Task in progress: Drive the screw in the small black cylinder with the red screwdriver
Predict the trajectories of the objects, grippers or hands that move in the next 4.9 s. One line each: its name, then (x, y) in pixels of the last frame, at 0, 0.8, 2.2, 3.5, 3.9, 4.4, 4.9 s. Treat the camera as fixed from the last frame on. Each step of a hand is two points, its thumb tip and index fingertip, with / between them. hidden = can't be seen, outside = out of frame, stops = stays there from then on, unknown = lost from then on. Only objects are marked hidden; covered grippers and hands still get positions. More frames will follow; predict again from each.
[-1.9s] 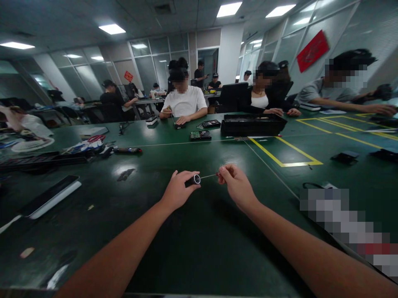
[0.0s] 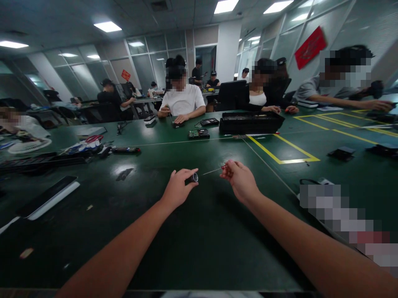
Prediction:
red screwdriver: (221, 169) (216, 171) (213, 173) (215, 171) (217, 170) (214, 173) (212, 175)
right hand: (227, 158)/(226, 165) (216, 165)/(217, 171) (215, 170)/(215, 171) (220, 164)/(217, 167) (226, 162)/(221, 166) (219, 166)/(217, 168) (212, 173)/(213, 172)

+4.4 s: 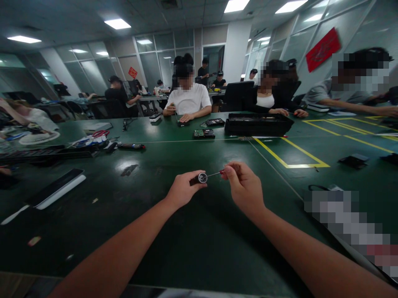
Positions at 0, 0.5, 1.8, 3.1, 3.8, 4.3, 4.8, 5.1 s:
right hand: (226, 167)/(224, 168) (218, 173)/(219, 172) (216, 178)/(214, 178) (231, 162)/(226, 167) (219, 171)/(221, 174) (217, 176)/(214, 179) (219, 175)/(213, 170) (230, 163)/(225, 168)

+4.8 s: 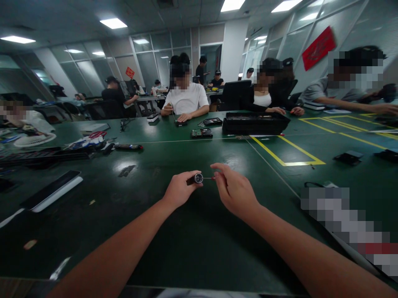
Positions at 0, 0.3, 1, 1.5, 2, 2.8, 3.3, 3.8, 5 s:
red screwdriver: (214, 178) (219, 169) (214, 175) (212, 178) (212, 177) (219, 170) (217, 175) (215, 175) (218, 170)
left hand: (201, 184)/(203, 173) (199, 182)/(200, 170) (202, 185)/(203, 172) (202, 185)/(203, 172) (201, 185)/(203, 172) (199, 183)/(201, 171) (198, 184)/(201, 173) (199, 184)/(202, 175) (203, 185)/(201, 182)
right hand: (216, 174)/(210, 169) (226, 162)/(222, 167) (214, 174)/(215, 173) (213, 176)/(211, 179) (214, 177)/(209, 174) (226, 163)/(222, 167) (221, 168)/(219, 172) (215, 172)/(214, 173) (219, 170)/(219, 165)

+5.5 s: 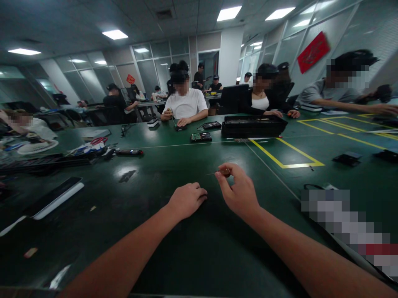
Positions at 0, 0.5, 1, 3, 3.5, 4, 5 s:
small black cylinder: (198, 191) (183, 184) (185, 193) hidden hidden hidden (190, 181)
small round cap: (205, 197) (192, 196) (191, 196) hidden hidden hidden hidden
left hand: (206, 198)/(206, 196) (192, 186)/(191, 187) (191, 200)/(193, 196) unknown

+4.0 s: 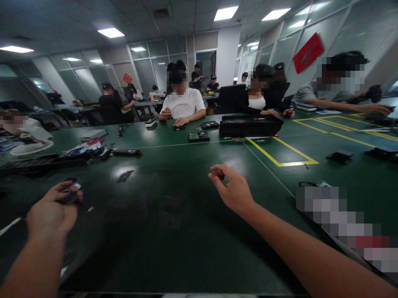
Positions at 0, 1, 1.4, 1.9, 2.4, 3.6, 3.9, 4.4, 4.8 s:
red screwdriver: (215, 173) (215, 175) (211, 176) (213, 178) (208, 180) (216, 172) (214, 173) (212, 180) (202, 200)
right hand: (211, 175)/(209, 171) (216, 175)/(213, 171) (213, 178)/(208, 173) (209, 179)/(213, 181) (209, 180)/(206, 181) (224, 166)/(219, 167) (218, 171)/(215, 170) (206, 185)/(213, 187) (198, 209)/(201, 210)

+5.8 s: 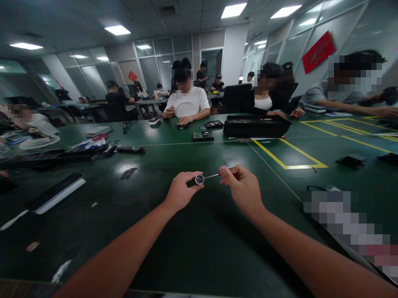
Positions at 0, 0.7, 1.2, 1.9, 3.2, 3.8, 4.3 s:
right hand: (220, 167)/(222, 175) (218, 175)/(216, 173) (217, 179)/(214, 173) (224, 169)/(221, 172) (218, 175)/(215, 176) (218, 174)/(210, 174) (231, 162)/(226, 169)

